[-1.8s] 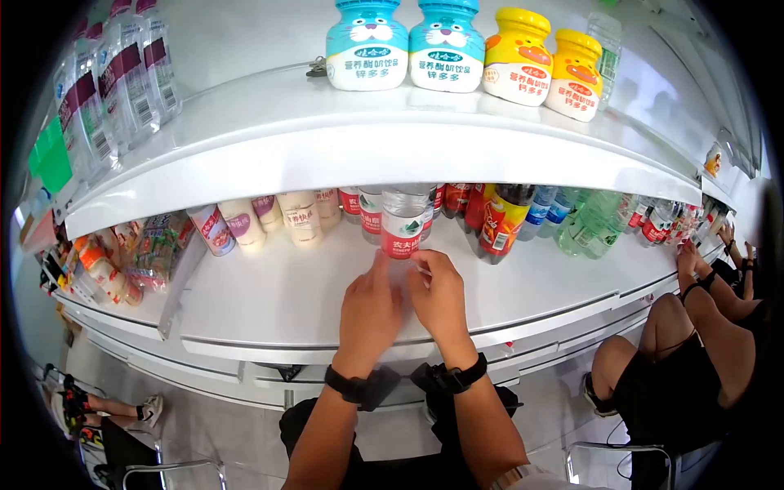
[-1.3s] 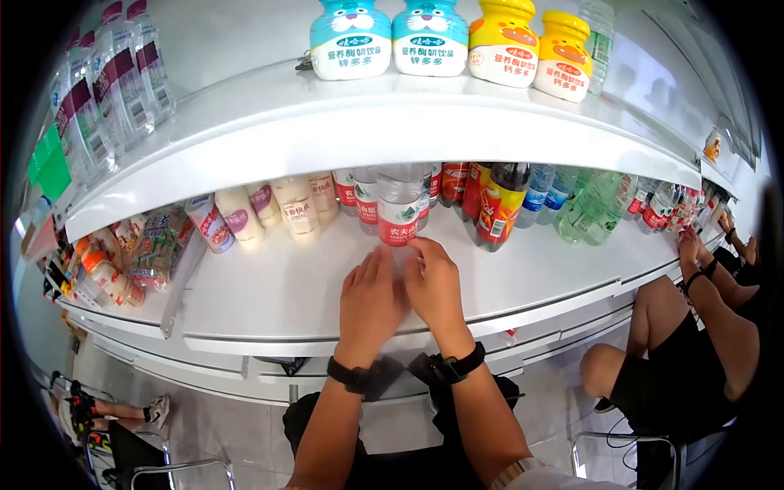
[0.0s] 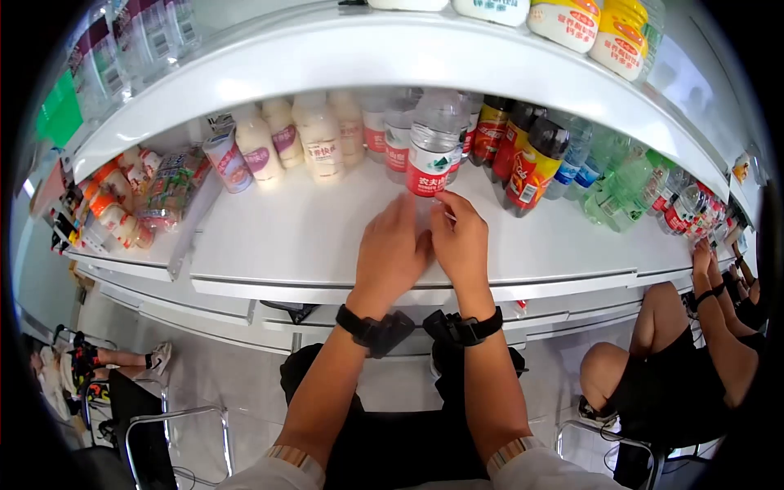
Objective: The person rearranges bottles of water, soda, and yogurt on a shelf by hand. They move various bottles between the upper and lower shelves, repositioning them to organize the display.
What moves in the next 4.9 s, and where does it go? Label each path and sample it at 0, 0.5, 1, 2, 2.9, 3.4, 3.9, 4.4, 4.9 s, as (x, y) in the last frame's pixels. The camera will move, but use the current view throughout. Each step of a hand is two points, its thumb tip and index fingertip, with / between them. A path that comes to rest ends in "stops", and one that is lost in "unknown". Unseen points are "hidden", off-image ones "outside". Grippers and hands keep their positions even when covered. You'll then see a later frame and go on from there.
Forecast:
cola bottle with red-yellow label: (533, 169) (533, 169) (533, 169) (533, 169) (538, 160) (534, 164) (513, 161) (485, 152) (487, 150)
left hand: (424, 232)/(409, 192) (392, 165)/(370, 116) (409, 166)/(383, 109) (414, 234)/(405, 194) (415, 233)/(407, 208) stops
right hand: (437, 203)/(440, 188) (438, 204)/(444, 183) (435, 209)/(431, 181) (426, 212)/(423, 188) (510, 195)/(519, 165) (502, 200)/(506, 185) (469, 211)/(480, 183) (460, 219)/(462, 190) (460, 209)/(462, 175)

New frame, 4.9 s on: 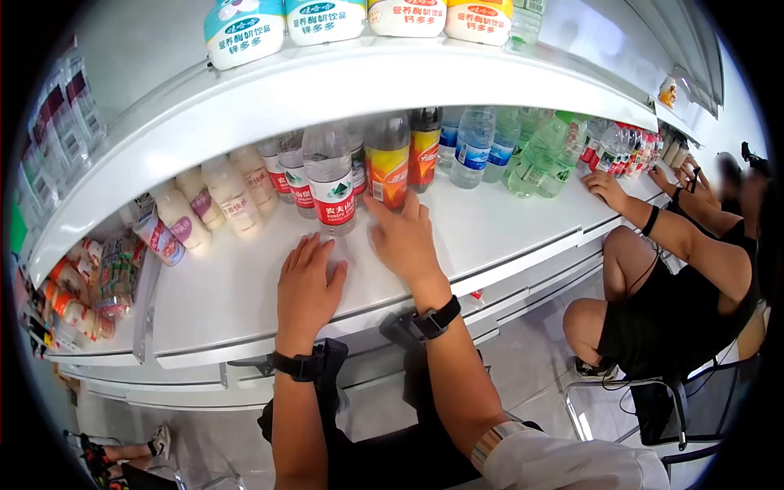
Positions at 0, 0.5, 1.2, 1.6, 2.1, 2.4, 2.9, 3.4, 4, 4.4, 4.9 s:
cola bottle with red-yellow label: (387, 162) (427, 162) (427, 167) (396, 185) (296, 231) (243, 263) hidden hidden (136, 12) (148, 6) (169, 4)
right hand: (377, 226)/(369, 193) (394, 221)/(404, 194) (406, 226)/(406, 205) (388, 243)/(382, 236) (330, 302)/(317, 285) (319, 293)/(308, 287) (326, 262)/(320, 259) stops

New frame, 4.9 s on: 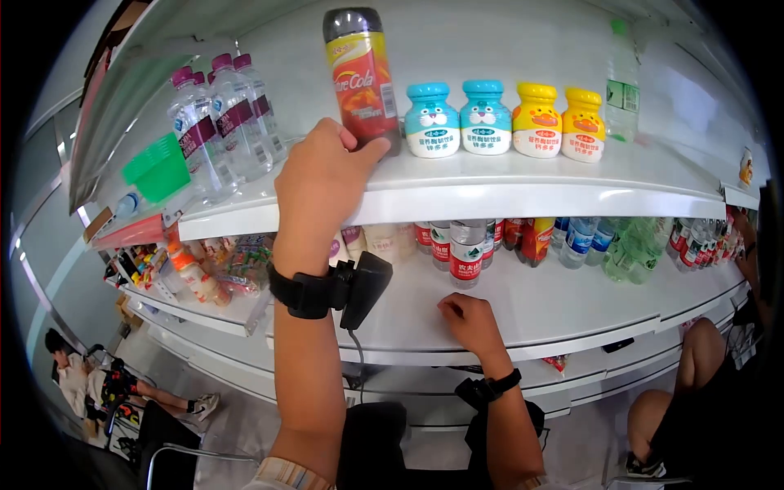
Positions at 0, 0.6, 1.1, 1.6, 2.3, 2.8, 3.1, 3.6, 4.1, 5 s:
purple-capped soda water bottle: (201, 137) (195, 132) (175, 242) (385, 305) (430, 280) (424, 274) (423, 271) stops
purple-capped soda water bottle: (240, 120) (240, 120) (240, 120) (240, 120) (240, 120) (240, 120) (240, 120) (227, 115) (215, 114) (370, 268)
left hand: (380, 142)/(342, 152) (222, 144)/(173, 143) (237, 221)/(215, 202) (420, 302)/(391, 291) (439, 327)/(410, 290) (297, 257)/(287, 245) (226, 144)/(201, 135) (228, 131)/(205, 126) (224, 125)/(193, 123) (394, 291)/(368, 259)
right hand: (443, 304)/(443, 300) (443, 302)/(444, 300) (443, 303)/(444, 301) (442, 303)/(438, 296) (425, 321)/(435, 291) (420, 318)/(437, 284) (416, 317)/(434, 282) (424, 320)/(439, 289) (422, 320)/(437, 289) (427, 313)/(441, 284)

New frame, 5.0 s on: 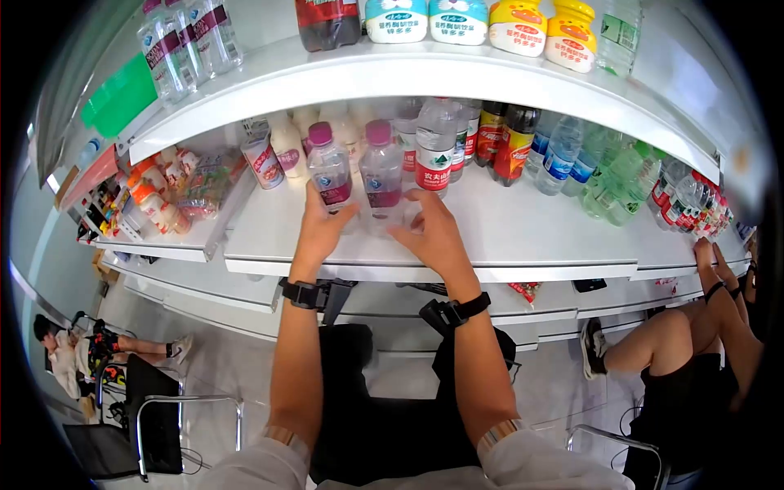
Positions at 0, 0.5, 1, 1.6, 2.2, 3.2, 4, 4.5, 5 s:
purple-capped soda water bottle: (382, 178) (375, 166) (321, 154) (322, 150) (319, 149) (328, 159) (430, 172) (578, 182) (602, 185)
purple-capped soda water bottle: (331, 175) (333, 170) (288, 160) (289, 156) (288, 153) (294, 163) (385, 175) (548, 175) (576, 181)
left hand: (356, 199)/(330, 166) (365, 202)/(320, 170) (314, 186)/(278, 170) (315, 190)/(278, 168) (314, 197)/(293, 180) (299, 195)/(286, 181) (377, 223)/(374, 205) (529, 229)/(525, 186) (547, 225)/(546, 180)
right hand: (392, 224)/(408, 193) (377, 218)/(390, 187) (334, 216)/(340, 179) (335, 213)/(341, 175) (331, 216)/(340, 174) (327, 207)/(354, 169) (408, 208)/(444, 182) (555, 203)/(576, 192) (588, 212)/(613, 211)

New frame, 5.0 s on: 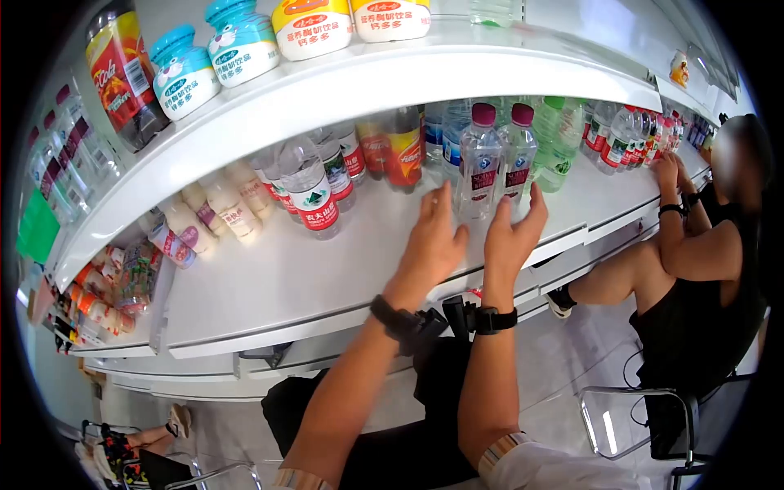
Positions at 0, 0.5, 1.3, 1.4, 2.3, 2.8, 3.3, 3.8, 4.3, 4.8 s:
bunch of three cola bottles: (394, 148) (394, 148) (403, 143) (400, 155) (406, 152) (413, 153) (412, 151) (406, 162) (403, 181) (324, 223)
left hand: (460, 224)/(443, 175) (418, 130)/(370, 95) (384, 90)/(378, 95) (386, 100)/(381, 111) (431, 123)/(352, 112) (429, 135)/(347, 121) (398, 122)/(369, 117) (363, 126)/(387, 126) (360, 140)/(399, 141) (269, 215)/(302, 211)
right hand: (506, 194)/(537, 182) (429, 205)/(423, 196) (400, 153)/(414, 127) (413, 125)/(423, 123) (433, 114)/(413, 119) (446, 119)/(413, 124) (444, 113)/(412, 118) (428, 112)/(397, 118) (426, 136)/(388, 139) (334, 221)/(343, 191)

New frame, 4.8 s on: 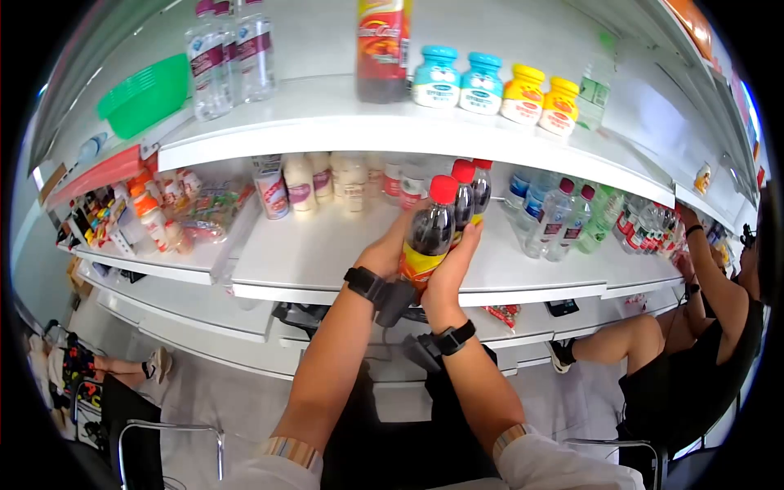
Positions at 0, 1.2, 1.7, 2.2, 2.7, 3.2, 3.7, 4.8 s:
bunch of three cola bottles: (445, 223) (347, 221) (339, 210) (316, 198) (319, 194) stops
left hand: (431, 199)/(450, 207) (338, 246)/(310, 199) (362, 245)/(300, 205) (325, 240)/(298, 196) (329, 240)/(296, 195) (330, 235)/(293, 196) (331, 234)/(292, 196) (333, 237)/(287, 193)
right hand: (468, 222)/(468, 205) (350, 203)/(379, 173) (375, 201)/(359, 192) (318, 233)/(350, 200) (322, 232)/(346, 198) (325, 235)/(344, 198) (323, 234)/(341, 206) (320, 228)/(355, 190)

